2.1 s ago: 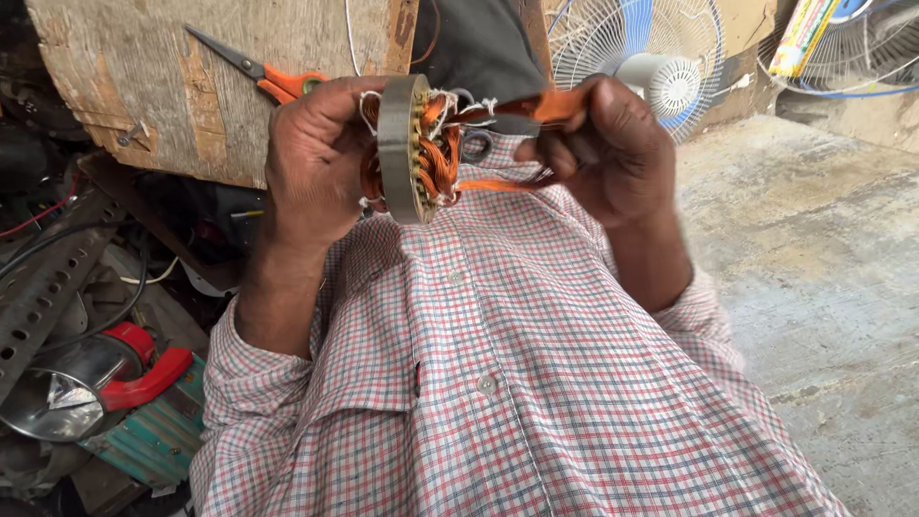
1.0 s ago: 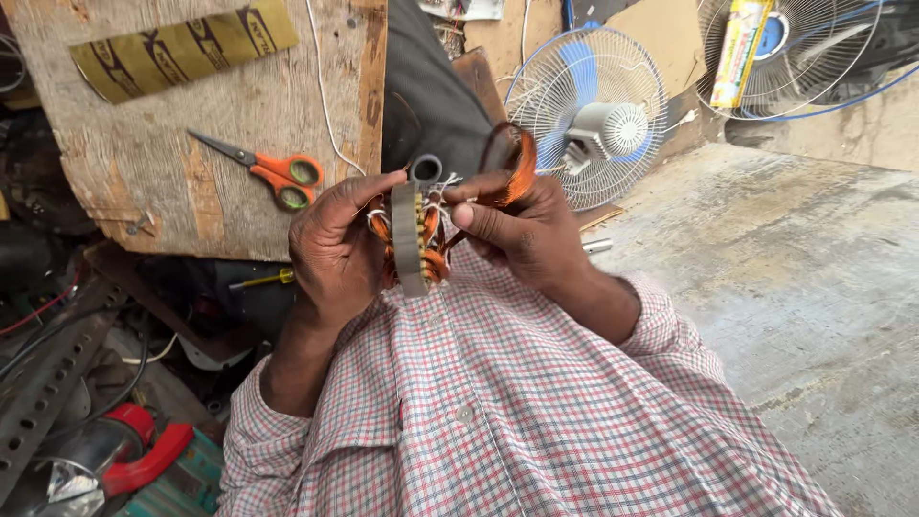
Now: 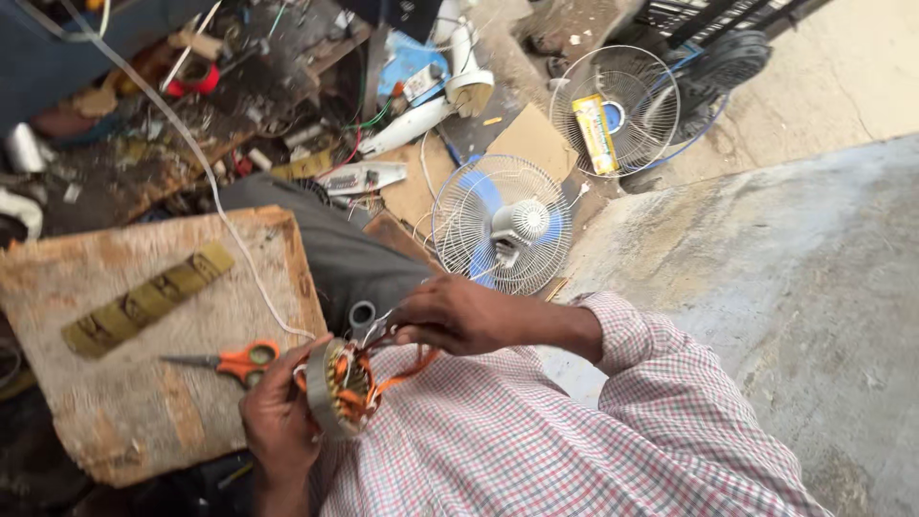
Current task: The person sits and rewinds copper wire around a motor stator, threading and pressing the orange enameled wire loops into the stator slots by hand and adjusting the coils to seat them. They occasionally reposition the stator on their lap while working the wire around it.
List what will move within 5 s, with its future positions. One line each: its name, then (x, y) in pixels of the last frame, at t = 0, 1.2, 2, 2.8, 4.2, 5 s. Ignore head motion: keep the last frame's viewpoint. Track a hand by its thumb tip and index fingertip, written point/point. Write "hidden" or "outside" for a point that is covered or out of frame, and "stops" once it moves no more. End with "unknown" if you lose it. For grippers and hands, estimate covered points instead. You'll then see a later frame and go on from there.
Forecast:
motor stator with copper wire coils: (339, 389) (313, 396) (320, 389) (285, 376) (384, 362) hidden
left hand: (316, 371)/(319, 339) (297, 379)/(295, 343) (314, 373)/(302, 336) (275, 387)/(260, 334) (335, 367)/(349, 326) (417, 327)/(413, 340)
right hand: (402, 342)/(387, 327) (382, 335)/(382, 342) (396, 340)/(399, 337) (414, 257)/(390, 255) (429, 328)/(423, 312) (458, 309)/(455, 302)

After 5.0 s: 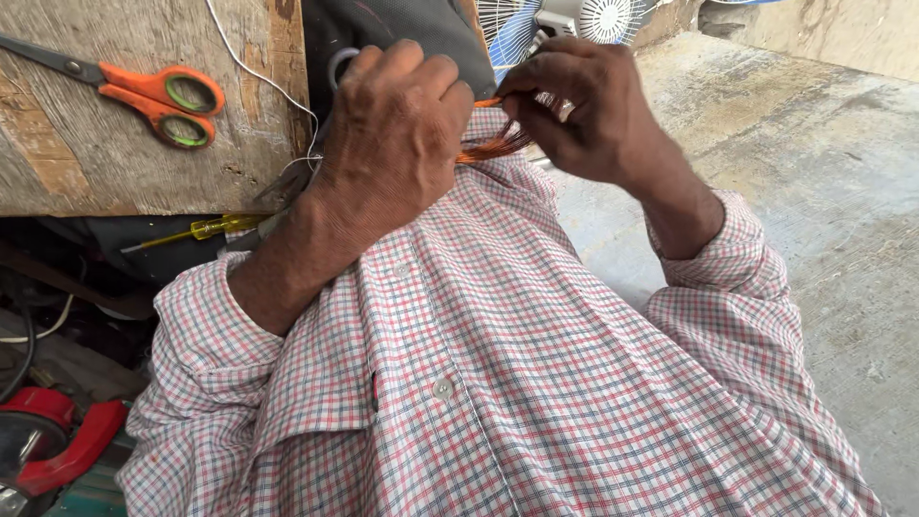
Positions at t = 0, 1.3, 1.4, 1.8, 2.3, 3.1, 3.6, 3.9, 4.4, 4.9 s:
motor stator with copper wire coils: hidden hidden hidden (401, 149) (397, 148) (385, 181) (356, 188) (356, 187) (375, 186) (364, 187)
left hand: (447, 107)/(435, 125) (492, 95)/(476, 95) (500, 110)/(493, 48) (400, 230)/(379, 112) (408, 211)/(400, 98) (319, 196)/(326, 185) (325, 214)/(323, 219) (317, 221)/(330, 222) (369, 195)/(364, 187) (382, 199)/(371, 183)
right hand: (510, 104)/(511, 93) (528, 125)/(514, 104) (532, 105)/(499, 76) (536, 63)/(493, 45) (500, 144)/(478, 110) (424, 203)/(417, 189) (415, 236)/(401, 208) (409, 233)/(398, 198) (428, 199)/(429, 199) (407, 225)/(397, 195)

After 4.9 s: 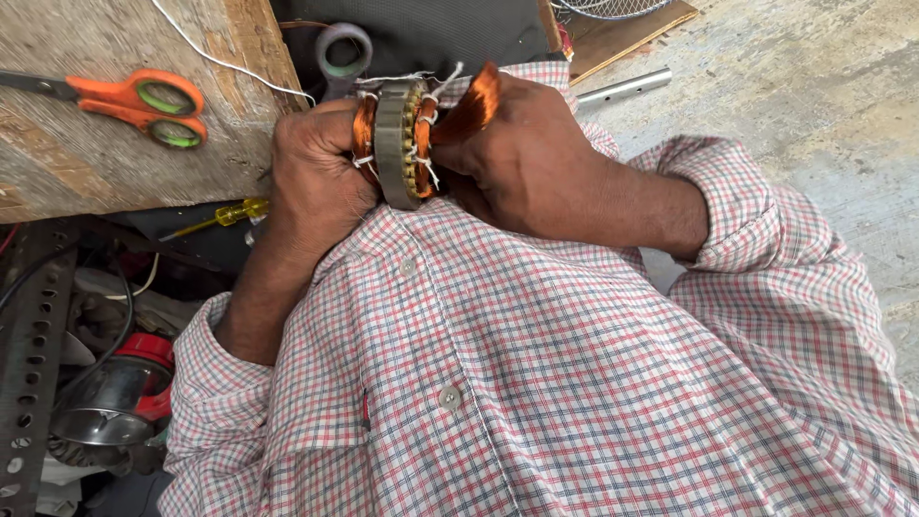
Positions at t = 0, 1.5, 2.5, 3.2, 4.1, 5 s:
motor stator with copper wire coils: (396, 145) (388, 167) (374, 165) (382, 166) (375, 163) (361, 160)
left hand: (418, 156)/(405, 139) (368, 181)/(386, 165) (366, 178)/(362, 168) (369, 184)/(387, 170) (366, 176)/(369, 173) (355, 167)/(359, 151)
right hand: (446, 186)/(433, 154) (458, 199)/(458, 161) (432, 193)/(426, 162) (428, 199)/(428, 158) (431, 191)/(434, 166) (424, 193)/(421, 164)

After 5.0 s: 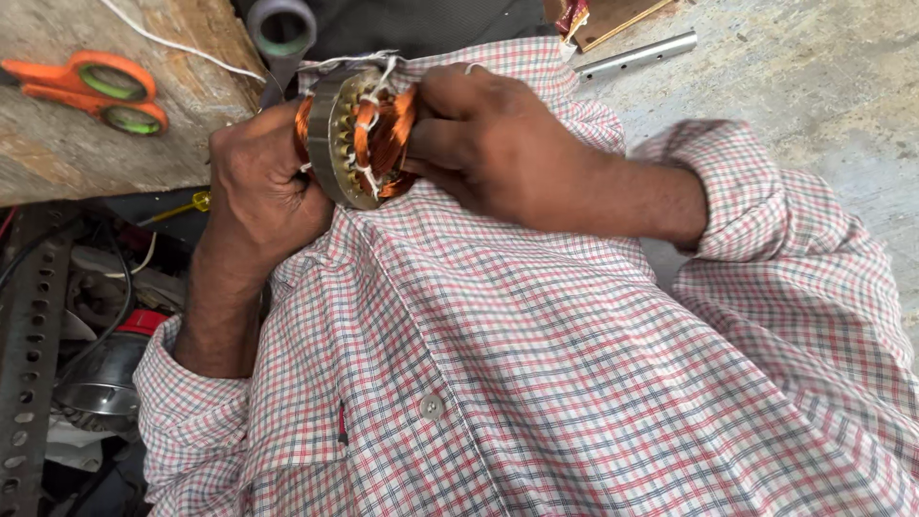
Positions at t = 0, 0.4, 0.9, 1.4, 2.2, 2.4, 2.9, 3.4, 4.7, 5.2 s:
motor stator with copper wire coils: (349, 139) (365, 137) (362, 133) (386, 130) (395, 112) (402, 110) (400, 117) (416, 110) (458, 2) outside
left hand: (344, 147)/(347, 130) (353, 143)/(361, 138) (371, 127)/(359, 128) (366, 137)/(362, 149) (377, 124)/(365, 128) (386, 124)/(369, 132) (386, 124)/(373, 131) (374, 133)/(370, 130) (417, 18)/outside (418, 12)/outside
right hand: (418, 175)/(414, 144) (437, 175)/(424, 145) (445, 169)/(431, 141) (466, 153)/(459, 138) (485, 104)/(466, 98) (490, 93)/(465, 110) (483, 133)/(443, 136) (500, 135)/(472, 132) unknown

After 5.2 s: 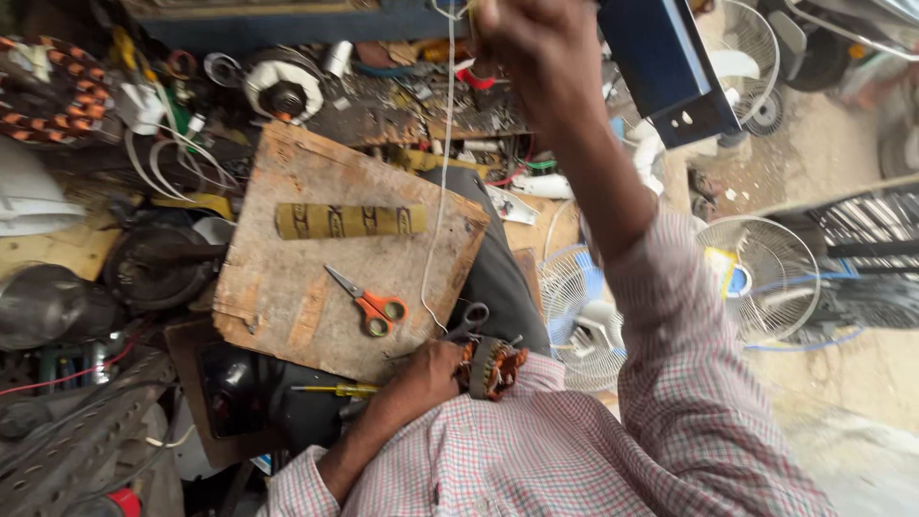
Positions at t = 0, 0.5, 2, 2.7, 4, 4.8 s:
motor stator with copper wire coils: (488, 369) (452, 370) (438, 371) (440, 376) (435, 398) (456, 421)
small olive insulation paper strip: hidden hidden hidden (686, 397) (508, 424) hidden
left hand: (466, 369)/(465, 362) (429, 374)/(437, 365) (418, 381)/(423, 372) (420, 382)/(422, 379) (408, 406)/(412, 393) (432, 432)/(431, 430)
right hand: (489, 34)/(469, 12) (683, 454)/(648, 442) outside (695, 410)/(679, 400) (516, 434)/(518, 417) (490, 452)/(495, 430)

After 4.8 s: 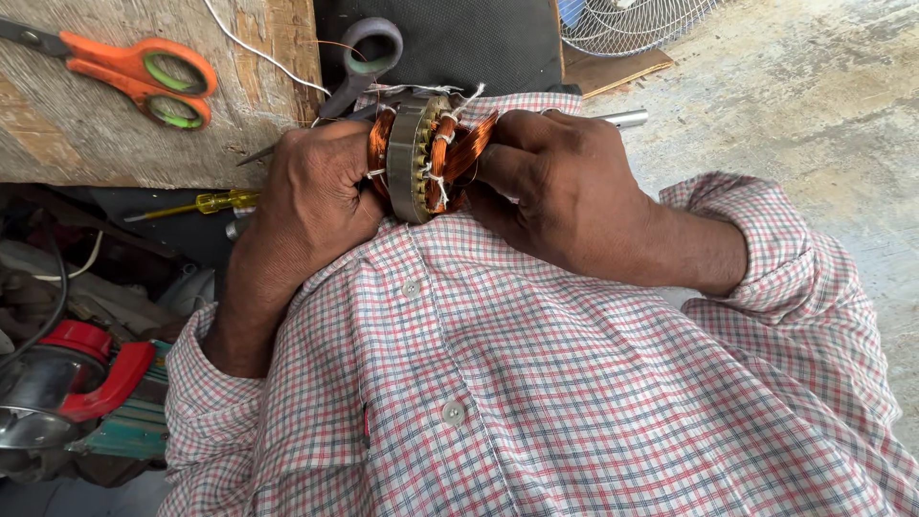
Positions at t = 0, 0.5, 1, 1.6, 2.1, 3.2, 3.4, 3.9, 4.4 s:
motor stator with copper wire coils: (416, 158) (420, 157) (409, 159) (392, 161) (381, 161) (374, 164) (374, 162) (378, 160) (391, 162)
left hand: (389, 172)/(385, 172) (391, 175)/(389, 171) (375, 175)/(379, 171) (364, 169)/(371, 173) (354, 169)/(366, 166) (350, 168)/(351, 163) (355, 165)/(343, 163) (374, 167)/(352, 164) (356, 177)/(376, 164)
right hand: (470, 199)/(474, 170) (468, 203)/(490, 175) (464, 194)/(466, 175) (443, 190)/(452, 175) (461, 204)/(431, 175) (457, 212)/(438, 189) (440, 203)/(430, 184) (452, 198)/(434, 179) (451, 198)/(436, 176)

